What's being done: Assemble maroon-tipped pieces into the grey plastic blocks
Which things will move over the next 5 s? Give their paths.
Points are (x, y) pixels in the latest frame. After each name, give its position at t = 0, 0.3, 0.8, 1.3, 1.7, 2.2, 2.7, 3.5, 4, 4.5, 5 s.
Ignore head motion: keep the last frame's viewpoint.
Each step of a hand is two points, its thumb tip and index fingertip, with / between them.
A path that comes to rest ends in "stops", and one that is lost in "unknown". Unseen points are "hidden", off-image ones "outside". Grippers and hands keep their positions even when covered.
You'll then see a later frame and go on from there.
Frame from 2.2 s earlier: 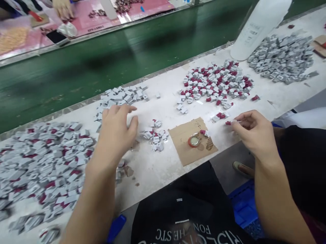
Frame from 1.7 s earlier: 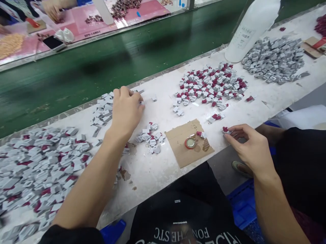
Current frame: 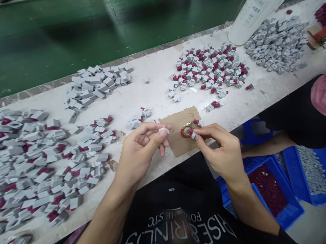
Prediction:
grey plastic block: (164, 131) (170, 137) (182, 132) (190, 130) (187, 131) hidden hidden hidden hidden hidden hidden
maroon-tipped grey piece: (216, 104) (216, 104) (216, 104) (216, 104) (216, 104) (215, 107) (220, 116) (200, 132) (189, 131) (195, 132) (206, 130)
grey plastic block: hidden hidden hidden hidden hidden hidden (146, 81) (172, 132) (173, 140) (174, 138) (179, 137)
left hand: (171, 129)/(168, 130) (177, 138)/(176, 131) (191, 132)/(187, 131) (197, 132)/(192, 131) (194, 134)/(191, 131) (133, 128)/(138, 126) (142, 82)/(152, 83) (182, 136)/(178, 128) (180, 142)/(176, 138) (181, 141)/(176, 139) (185, 140)/(183, 135)
right hand: (198, 135)/(191, 135) (199, 134)/(193, 134) (201, 133)/(200, 131) (200, 134)/(199, 131) (193, 137)/(192, 133) (220, 105)/(216, 105) (222, 119)/(222, 117) (207, 134)/(203, 134) (197, 133)/(187, 135) (199, 134)/(197, 134) (206, 133)/(207, 130)

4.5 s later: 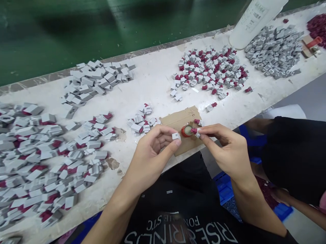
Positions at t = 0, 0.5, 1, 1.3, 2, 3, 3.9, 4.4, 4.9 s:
maroon-tipped grey piece: (196, 131) (207, 130) (200, 132) (200, 132) (208, 129) (201, 138) (209, 139) hidden hidden
grey plastic block: (176, 136) (181, 135) (181, 135) (181, 135) (185, 131) (194, 136) (200, 139) hidden hidden
left hand: (183, 139)/(178, 137) (188, 138)/(185, 133) (186, 138)/(185, 134) (186, 138)/(185, 134) (193, 135)/(190, 129) (201, 138)/(203, 135) (207, 143)/(212, 136) unknown
right hand: (200, 133)/(198, 133) (208, 132)/(208, 129) (204, 133)/(203, 132) (204, 134)/(202, 132) (209, 132)/(212, 129) (203, 138)/(203, 136) (203, 141)/(206, 139) unknown

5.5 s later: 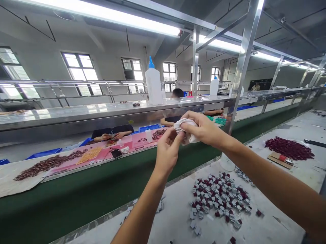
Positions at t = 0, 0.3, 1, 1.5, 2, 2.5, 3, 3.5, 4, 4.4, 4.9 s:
maroon-tipped grey piece: hidden hidden hidden (164, 151) outside hidden hidden hidden hidden hidden hidden
grey plastic block: (177, 129) (178, 130) (172, 129) (159, 153) outside hidden hidden hidden hidden hidden hidden
crumpled white cloth: (186, 129) (188, 133) (184, 136) (185, 97) hidden hidden hidden hidden hidden hidden hidden
maroon-tipped grey piece: outside outside outside outside outside outside outside (242, 235) (237, 235) (238, 240) outside
left hand: (186, 130)/(184, 128) (186, 130)/(183, 129) (180, 130)/(175, 129) (165, 154)/(158, 154) outside outside (215, 233)/(218, 231) outside/(182, 237) outside/(182, 243) outside outside
right hand: (177, 128)/(181, 127) (179, 128)/(184, 129) (178, 125)/(185, 125) (185, 92)/(182, 90) unknown

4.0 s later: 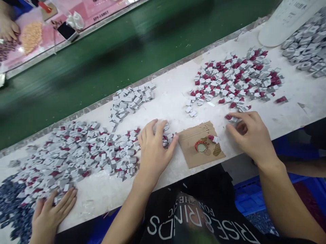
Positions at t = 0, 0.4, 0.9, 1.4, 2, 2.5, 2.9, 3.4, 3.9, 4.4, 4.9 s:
small heap of assembled blocks: (164, 138) (147, 145) (123, 165) (108, 172) (111, 164) hidden hidden hidden hidden hidden hidden
maroon-tipped grey piece: (231, 119) (230, 122) (229, 124) (229, 125) (229, 126) (229, 126) (233, 125) (229, 124) (225, 124) (214, 156) (205, 157)
grey plastic block: hidden hidden hidden hidden hidden hidden hidden (181, 145) (176, 147) (180, 151) (186, 151)
left hand: (173, 135)/(167, 123) (160, 146)/(162, 145) (134, 169)/(141, 168) (134, 178)/(137, 168) (136, 151)/(142, 152) (111, 131)/(111, 130) unknown
right hand: (228, 125)/(227, 115) (227, 125)/(228, 118) (227, 127)/(227, 120) (226, 126)/(227, 120) (227, 127)/(228, 121) (229, 128)/(234, 120) (232, 126)/(233, 126) (231, 126)/(231, 122) (227, 127)/(223, 125) (222, 155)/(218, 156) (211, 156)/(207, 157)

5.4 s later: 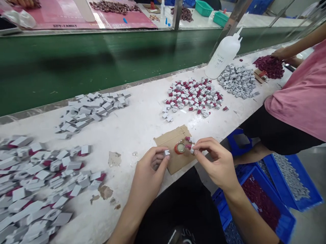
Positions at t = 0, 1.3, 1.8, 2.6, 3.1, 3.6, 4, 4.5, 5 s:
maroon-tipped grey piece: (191, 148) (190, 150) (177, 171) hidden hidden hidden hidden hidden hidden
grey plastic block: (167, 152) (184, 149) (170, 171) hidden hidden hidden hidden hidden hidden
maroon-tipped grey piece: hidden hidden hidden (207, 124) (203, 132) (206, 136) (205, 136) (188, 149) (190, 149)
grey plastic block: hidden hidden hidden hidden hidden (135, 144) (164, 153) (169, 153) (171, 149)
left hand: (170, 155)/(169, 151) (190, 151)/(190, 148) (175, 174)/(176, 171) (84, 155)/(83, 145) (79, 138)/(80, 134) (144, 146)/(138, 145) (174, 154)/(169, 152) (175, 154)/(173, 152) (173, 151)/(171, 152)
right hand: (195, 149)/(192, 150) (193, 151)/(192, 149) (180, 174)/(176, 171) (205, 127)/(203, 124) (204, 136)/(202, 133) (207, 137)/(205, 134) (205, 137)/(205, 136) (192, 150)/(188, 149) (193, 151)/(190, 150)

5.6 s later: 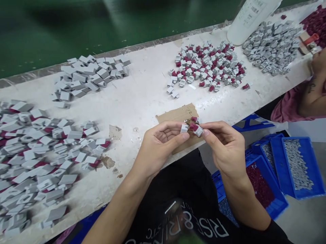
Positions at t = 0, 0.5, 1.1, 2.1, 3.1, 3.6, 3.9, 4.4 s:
maroon-tipped grey piece: (197, 129) (194, 134) (191, 141) (103, 157) hidden hidden hidden hidden
grey plastic block: (184, 128) (186, 132) (184, 139) (115, 152) stops
maroon-tipped grey piece: hidden hidden hidden (220, 100) (191, 131) (199, 130) (200, 127) (204, 124)
grey plastic block: hidden hidden hidden hidden (146, 136) (168, 131) (173, 125) (182, 126)
left hand: (194, 133)/(187, 127) (198, 137)/(193, 132) (197, 146)/(190, 141) (103, 104)/(92, 98) (148, 139)/(150, 135) (176, 136)/(171, 130) (179, 127)/(178, 124) (189, 128)/(182, 121)
right hand: (199, 130)/(198, 127) (198, 134)/(198, 132) (195, 142)/(194, 139) (216, 104)/(219, 101) (197, 132)/(190, 131) (203, 130)/(199, 128) (203, 127)/(202, 124) (207, 125)/(206, 122)

